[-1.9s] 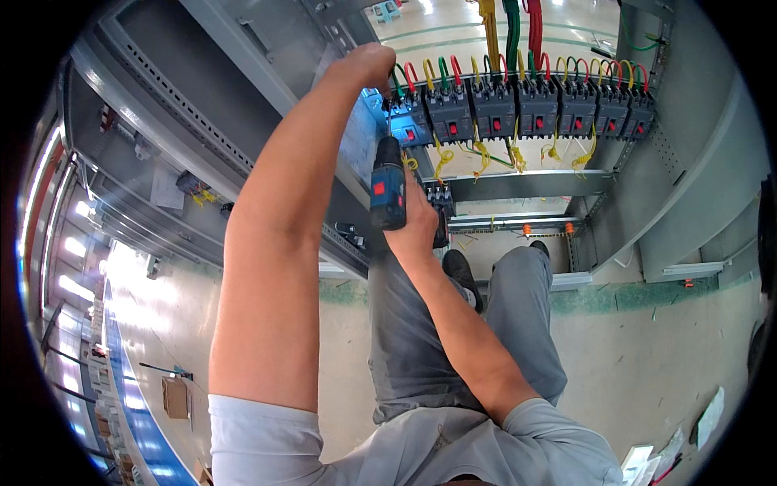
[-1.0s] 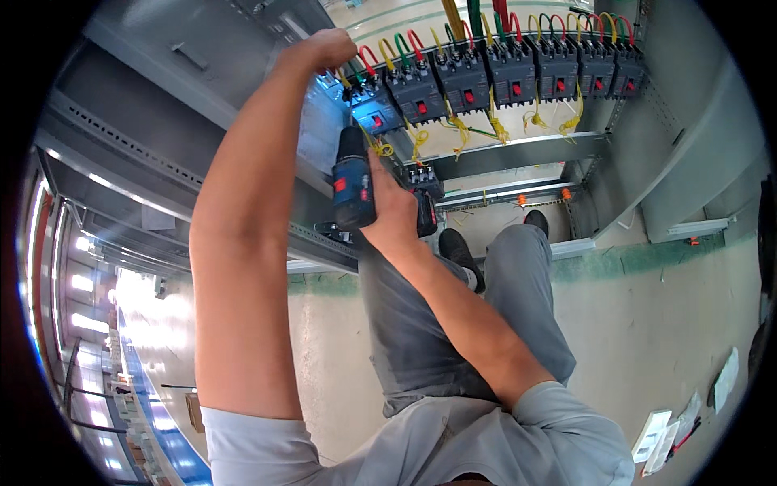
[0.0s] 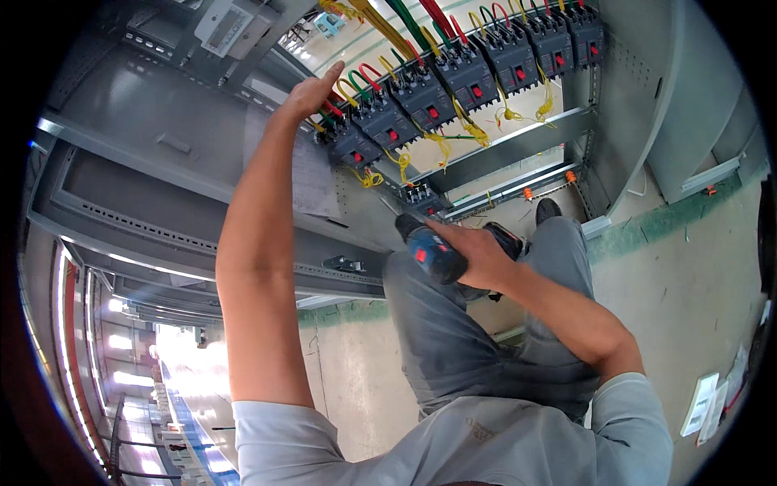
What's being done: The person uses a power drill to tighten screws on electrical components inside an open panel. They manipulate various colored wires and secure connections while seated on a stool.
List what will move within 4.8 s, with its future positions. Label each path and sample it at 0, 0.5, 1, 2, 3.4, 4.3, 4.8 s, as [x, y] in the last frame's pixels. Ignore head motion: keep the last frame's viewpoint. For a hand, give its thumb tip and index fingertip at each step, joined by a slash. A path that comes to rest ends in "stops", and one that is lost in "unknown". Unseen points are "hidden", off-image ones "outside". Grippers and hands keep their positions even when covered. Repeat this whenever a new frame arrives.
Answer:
blue and black cordless drill: [432, 250] [439, 244] [446, 240] [449, 239] stops
left hand: [343, 64]/[331, 98] [318, 50]/[329, 85] [323, 57]/[334, 92] [321, 53]/[336, 87] [391, 58]/[376, 54] [421, 69]/[402, 51] [430, 60]/[426, 68]
right hand: [438, 267]/[429, 219] [448, 258]/[438, 219] [453, 255]/[444, 217] [456, 256]/[447, 210] [459, 254]/[450, 214] stops

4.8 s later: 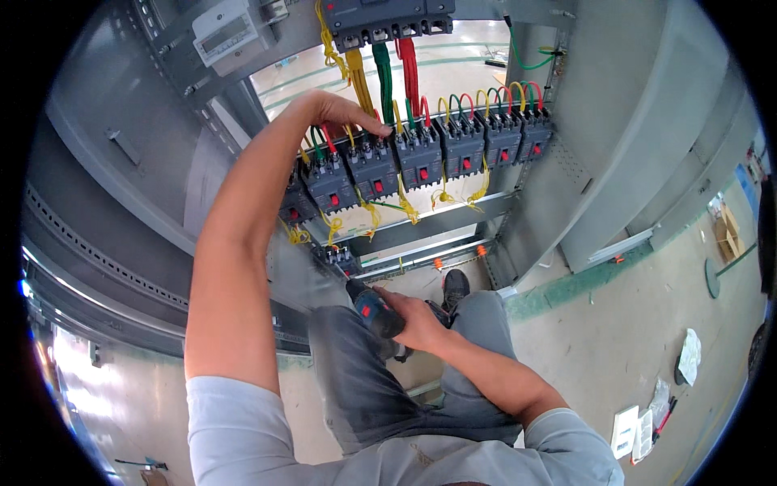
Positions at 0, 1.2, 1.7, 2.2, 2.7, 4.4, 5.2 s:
blue and black cordless drill: [375, 309] [368, 309] [366, 304] [375, 301] [372, 298] [387, 292] [401, 285]
left hand: [389, 135]/[377, 138] [375, 140]/[371, 122] [375, 113]/[367, 114] [351, 149]/[351, 134] [349, 149]/[351, 134] [428, 99]/[449, 79] [422, 95]/[428, 86]
right hand: [382, 324]/[375, 285] [369, 322]/[371, 290] [369, 320]/[370, 285] [378, 315]/[379, 283] [379, 316]/[378, 279] [391, 307]/[394, 274] [404, 302]/[407, 273]

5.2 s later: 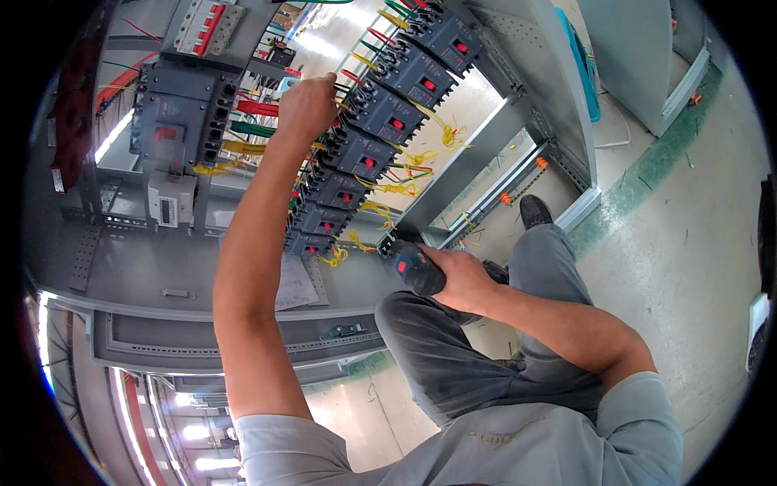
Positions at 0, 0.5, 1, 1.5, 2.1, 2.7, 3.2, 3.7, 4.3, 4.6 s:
blue and black cordless drill: [415, 267] [413, 275] [427, 266] [431, 263] [431, 262] [436, 259] [448, 246] [489, 236] [542, 246] [535, 242]
left hand: [331, 94]/[333, 80] [333, 91]/[326, 86] [339, 82]/[339, 79] [357, 72]/[351, 70] [349, 69]/[345, 71] [365, 81]/[349, 70] [372, 195]/[367, 178] [399, 361]/[397, 354] [510, 402]/[513, 404] [496, 420]/[500, 424]
right hand: [422, 283]/[418, 252] [420, 286]/[418, 257] [432, 285]/[423, 249] [436, 283]/[430, 248] [432, 287]/[427, 248] [438, 283]/[437, 248] [451, 274]/[449, 245] [488, 258]/[496, 251] [531, 262]/[538, 256] [527, 264]/[532, 260]

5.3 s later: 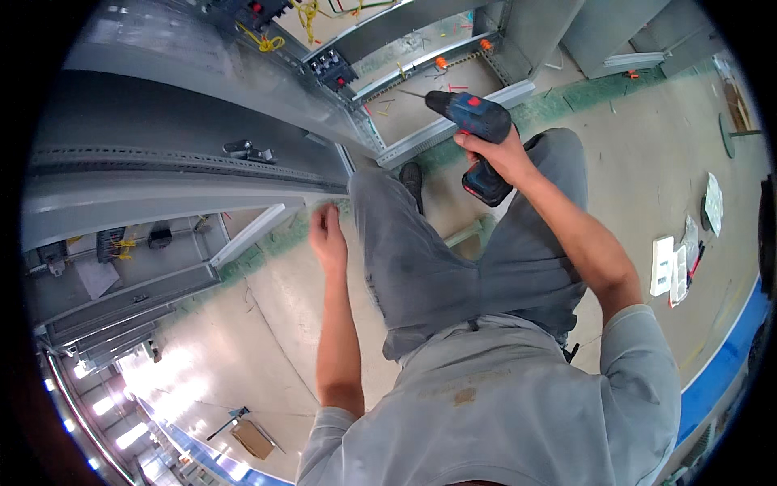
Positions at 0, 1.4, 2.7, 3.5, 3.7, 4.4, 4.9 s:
blue and black cordless drill: [472, 118] [463, 122] [365, 120] [362, 124] stops
left hand: [336, 211]/[339, 209] [303, 34]/[296, 29] [317, 57]/[308, 49] [321, 55]/[306, 45] [322, 55]/[307, 49] [319, 60]/[311, 48] [317, 59]/[305, 54]
right hand: [459, 139]/[465, 136] [457, 142]/[461, 109] [360, 131]/[372, 99] [358, 129]/[369, 99] [358, 130]/[369, 99] [362, 133]/[371, 101] [363, 134]/[372, 102]

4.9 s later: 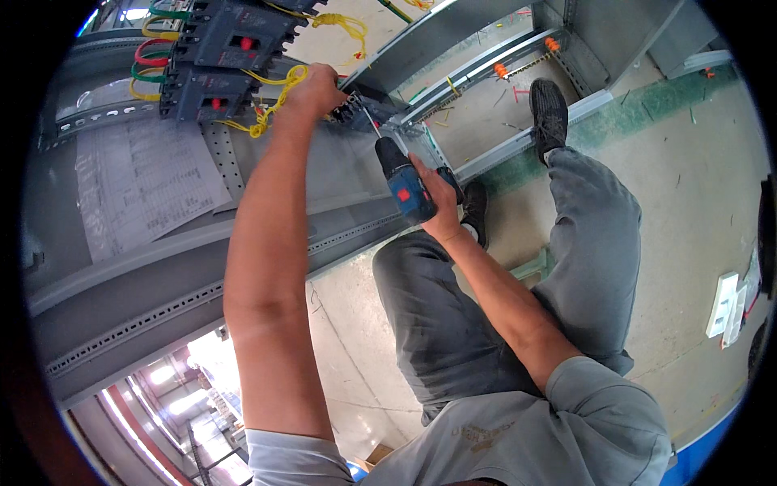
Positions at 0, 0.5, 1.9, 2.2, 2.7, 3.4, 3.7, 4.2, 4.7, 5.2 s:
left hand: [344, 93]/[329, 87] [347, 88]/[331, 82] [346, 92]/[338, 77] [347, 91]/[336, 82] [344, 92]/[337, 80] [344, 93]/[337, 80] [345, 91]/[335, 81] [332, 82]/[332, 67] stops
right hand: [407, 190]/[414, 153] [409, 191]/[417, 153] [406, 193]/[414, 157] [407, 190]/[416, 158] [409, 191]/[413, 174] stops

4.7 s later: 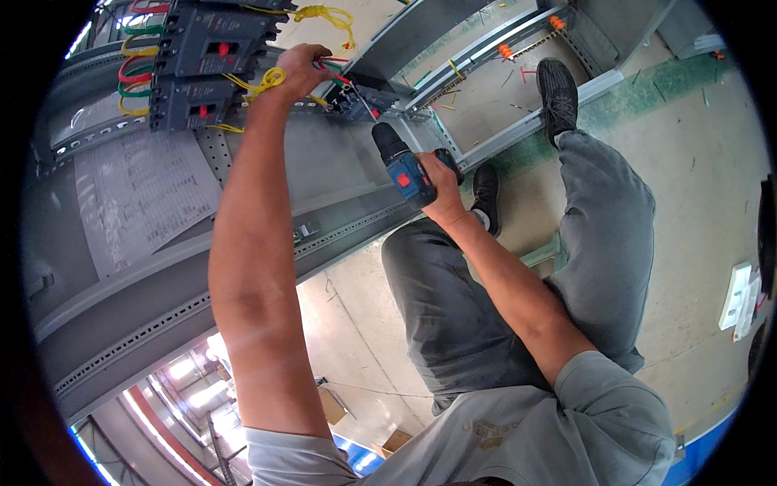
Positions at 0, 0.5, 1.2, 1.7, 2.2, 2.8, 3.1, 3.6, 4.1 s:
left hand: [332, 73]/[326, 54] [330, 74]/[325, 54] [326, 88]/[316, 79] [328, 87]/[319, 80] stops

